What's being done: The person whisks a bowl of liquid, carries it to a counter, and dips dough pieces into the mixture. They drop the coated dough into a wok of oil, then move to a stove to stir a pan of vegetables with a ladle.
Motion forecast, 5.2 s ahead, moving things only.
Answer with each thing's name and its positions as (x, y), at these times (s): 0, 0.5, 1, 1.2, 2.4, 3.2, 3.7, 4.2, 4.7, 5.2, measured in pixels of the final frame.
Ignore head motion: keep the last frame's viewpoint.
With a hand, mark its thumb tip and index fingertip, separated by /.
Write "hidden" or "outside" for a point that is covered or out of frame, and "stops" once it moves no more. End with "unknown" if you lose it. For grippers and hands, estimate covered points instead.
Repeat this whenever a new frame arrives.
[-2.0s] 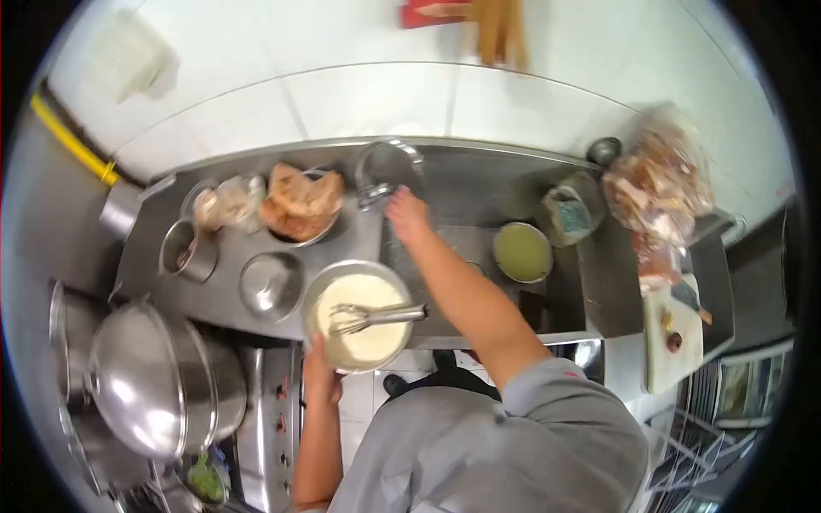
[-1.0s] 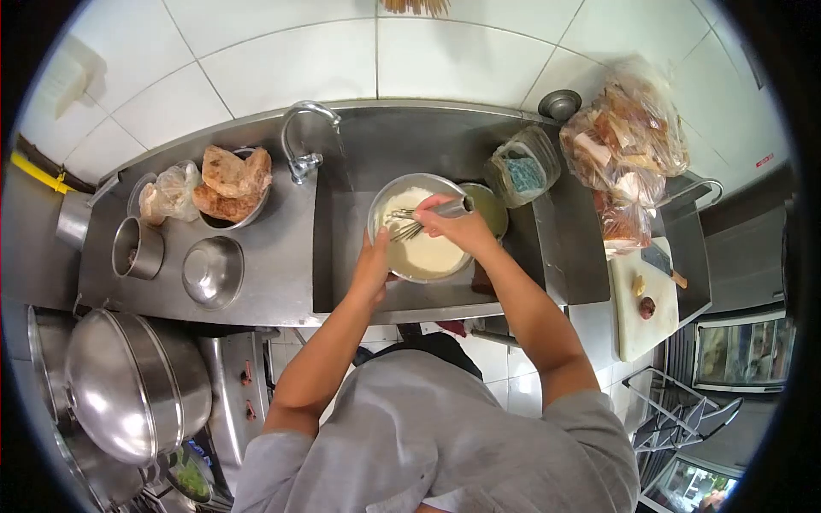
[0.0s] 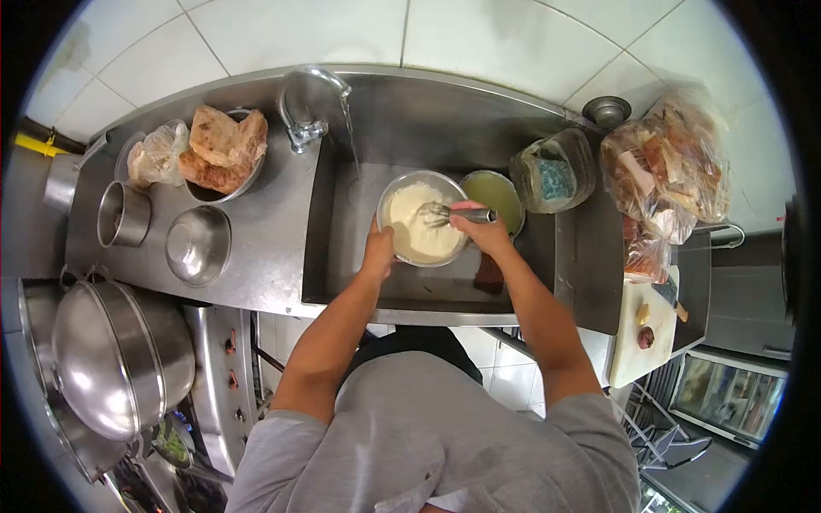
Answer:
steel mixing bowl of batter: (423, 218) (424, 218) (423, 217) (424, 217) (422, 219) (415, 225) (404, 233) (404, 232) (405, 239) (411, 239)
metal balloon whisk: (455, 214) (440, 202) (441, 210) (454, 227) (463, 206) (429, 239) (446, 255) (463, 229) (448, 219) (431, 254)
left hand: (392, 231)/(385, 210) (392, 219)/(387, 208) (389, 216)/(383, 206) (387, 216)/(382, 205) (389, 215)/(381, 209) (377, 224)/(377, 221) (369, 229)/(366, 223) (363, 233)/(360, 226) (366, 237)/(364, 233) (374, 238)/(372, 229)
right hand: (448, 227)/(448, 217) (435, 217)/(434, 206) (441, 223)/(439, 209) (454, 235)/(450, 223) (461, 215)/(458, 203) (433, 243)/(428, 231) (451, 253)/(448, 241) (462, 239)/(459, 223) (444, 230)/(446, 212) (439, 256)/(438, 245)

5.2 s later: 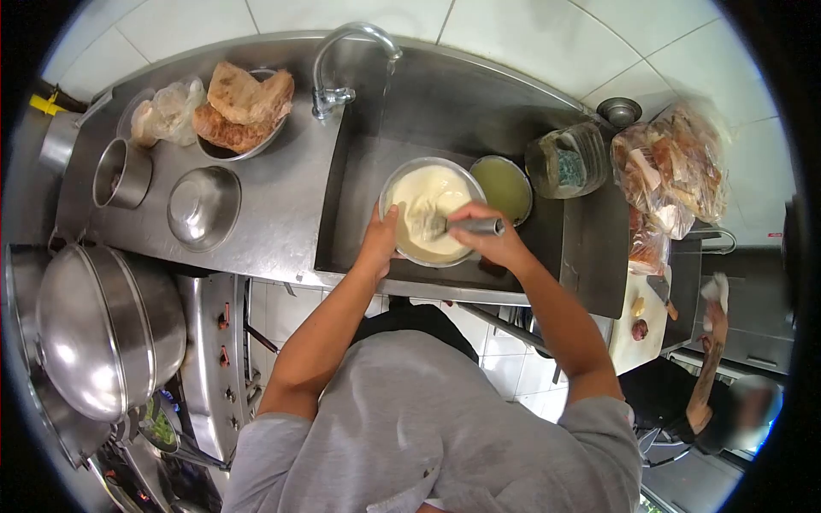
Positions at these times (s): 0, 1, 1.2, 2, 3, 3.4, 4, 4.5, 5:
steel mixing bowl of batter: (432, 212) (437, 208) (435, 209) (439, 211) (441, 209) (436, 207) (435, 210) (439, 193) (446, 202)
metal balloon whisk: (455, 226) (470, 220) (478, 208) (451, 219) (452, 224) (481, 200) (470, 197) (468, 207) (462, 186)
left hand: (397, 207)/(391, 199) (402, 204)/(395, 198) (401, 204)/(394, 198) (404, 208)/(400, 196) (407, 205)/(402, 195) (401, 204)/(394, 192) (399, 204)/(396, 196) (403, 199)/(395, 194) (409, 190)/(419, 198)
right hand: (463, 228)/(462, 217) (472, 230)/(473, 219) (472, 225)/(472, 215) (454, 219)/(453, 207) (457, 228)/(455, 216) (472, 218)/(469, 208) (464, 214)/(463, 202) (472, 214)/(483, 205) (487, 185)/(472, 181)

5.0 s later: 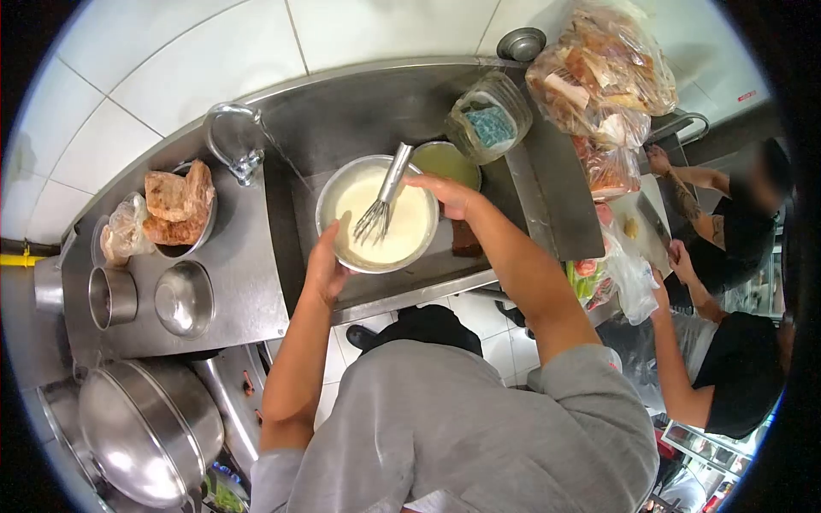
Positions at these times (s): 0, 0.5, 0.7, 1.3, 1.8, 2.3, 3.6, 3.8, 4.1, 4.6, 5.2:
steel mixing bowl of batter: (377, 214) (369, 205) (384, 202) (411, 214) (370, 229) (292, 300) (377, 222) (368, 219) (364, 221) (365, 224) (354, 230)
metal balloon whisk: (386, 194) (374, 188) (385, 184) (411, 193) (362, 208) (276, 285) (411, 206) (401, 238) (391, 238) (374, 219) (394, 181)
left hand: (335, 220)/(352, 221) (331, 219)/(350, 218) (343, 215)/(354, 216) (280, 110)/(280, 127) (319, 243)/(337, 237) (262, 335)/(273, 319) (340, 241)/(340, 228) (335, 240)/(341, 229) (328, 241)/(338, 232) (326, 241)/(336, 233) (312, 247)/(322, 238)
right hand: (408, 182)/(398, 183) (399, 235)/(398, 228) (420, 223)/(413, 208) (451, 234)/(439, 217) (416, 233)/(403, 218) (282, 152)/(291, 166) (412, 218)/(417, 201) (407, 239)/(401, 221) (399, 236)/(394, 222) (387, 232)/(382, 218) (410, 187)/(406, 161)

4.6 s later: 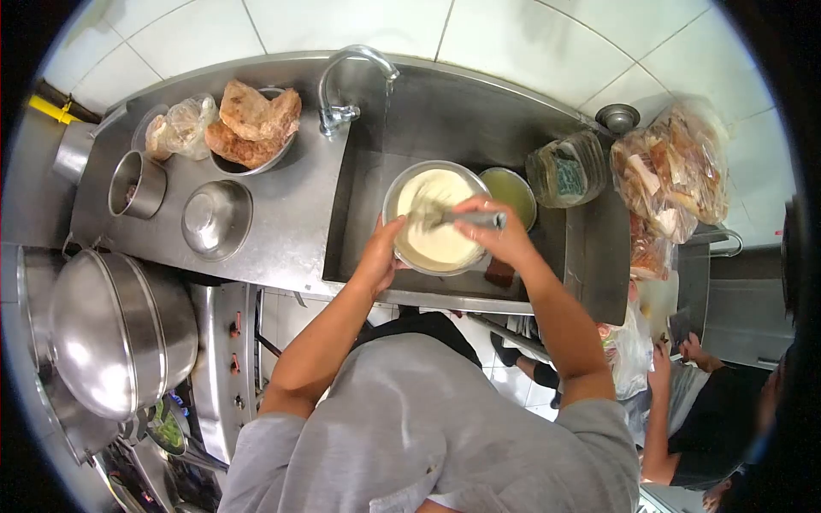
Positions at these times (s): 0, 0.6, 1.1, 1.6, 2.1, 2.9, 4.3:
steel mixing bowl of batter: (437, 218) (428, 219) (427, 227) (429, 226) (429, 222) (420, 216) (423, 212)
metal balloon whisk: (457, 217) (510, 192) (516, 190) (438, 247) (456, 214) (457, 219) (475, 211)
left hand: (398, 219)/(404, 215) (384, 218)/(390, 214) (385, 226)/(390, 220) (389, 222)/(394, 215) (393, 223)/(394, 213) (385, 224)/(383, 210) (390, 222)/(384, 203)
right hand: (464, 232)/(463, 218) (524, 203)/(527, 180) (533, 204)/(538, 179) (441, 253)/(439, 237) (459, 235)/(458, 223) (463, 238)/(462, 226) (472, 232)/(470, 221)

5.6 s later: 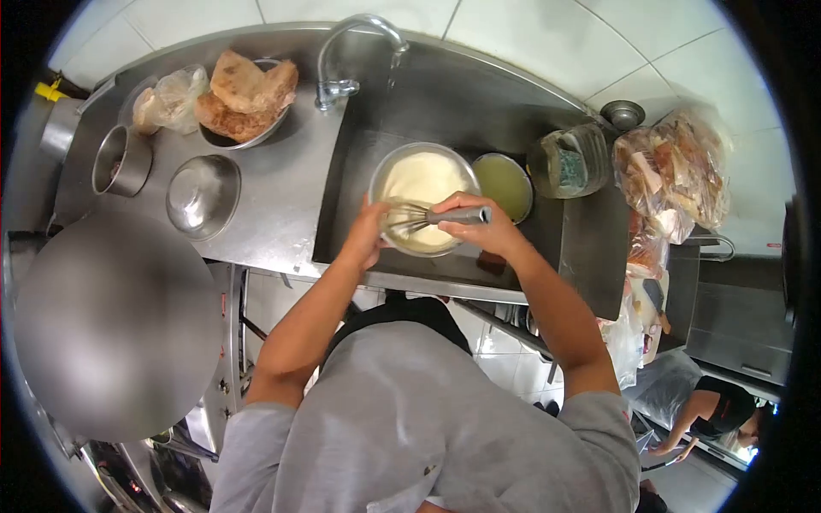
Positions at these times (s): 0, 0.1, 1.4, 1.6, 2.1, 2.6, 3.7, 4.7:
metal balloon whisk: (439, 217) (452, 198) (452, 189) (473, 188) (473, 194) (463, 208) (457, 186) (500, 191)
left hand: (390, 208)/(385, 190) (388, 212)/(384, 193) (389, 207)/(384, 188) (388, 206)/(388, 192) (389, 206)/(376, 177) (385, 208)/(370, 178) (380, 211)/(374, 188) (371, 216)/(368, 196)
right hand: (451, 212)/(448, 200) (460, 203)/(457, 194) (460, 202)/(457, 190) (470, 210)/(467, 198) (478, 201)/(475, 190) (474, 211)/(470, 200) (457, 210)/(453, 197) (515, 207)/(514, 185)

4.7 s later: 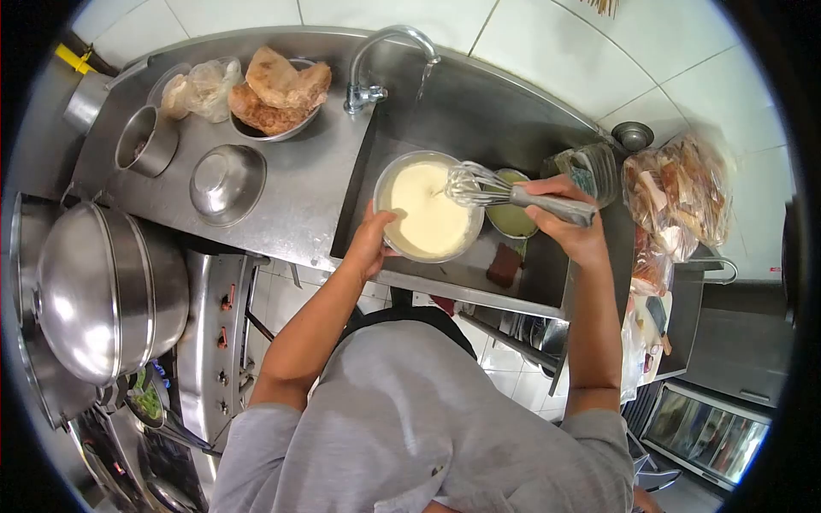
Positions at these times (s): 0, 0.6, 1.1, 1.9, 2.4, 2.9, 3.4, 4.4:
steel mixing bowl of batter: (428, 206) (424, 208) (416, 205) (309, 245) (293, 341) (290, 419) (276, 448) (247, 238)
metal balloon whisk: (517, 195) (571, 186) (516, 197) (442, 238) (442, 238) hidden hidden hidden
upside-down steel bowl: (227, 185) (227, 185) (227, 185) (227, 185) (227, 185) (227, 185) (213, 187) (178, 179)
left hand: (392, 216)/(389, 198) (389, 218)/(387, 198) (377, 215)/(383, 206) (278, 287)/(288, 270) (292, 389)/(292, 368) (303, 453)/(296, 436) (288, 478)/(282, 461) (224, 275)/(234, 263)
right hand: (530, 211)/(530, 191) (581, 226)/(591, 198) (525, 217)/(530, 199) (438, 186)/(434, 165) (371, 82)/(361, 82) (309, 267)/(298, 258) (226, 194)/(231, 184) (298, 204)/(295, 204)

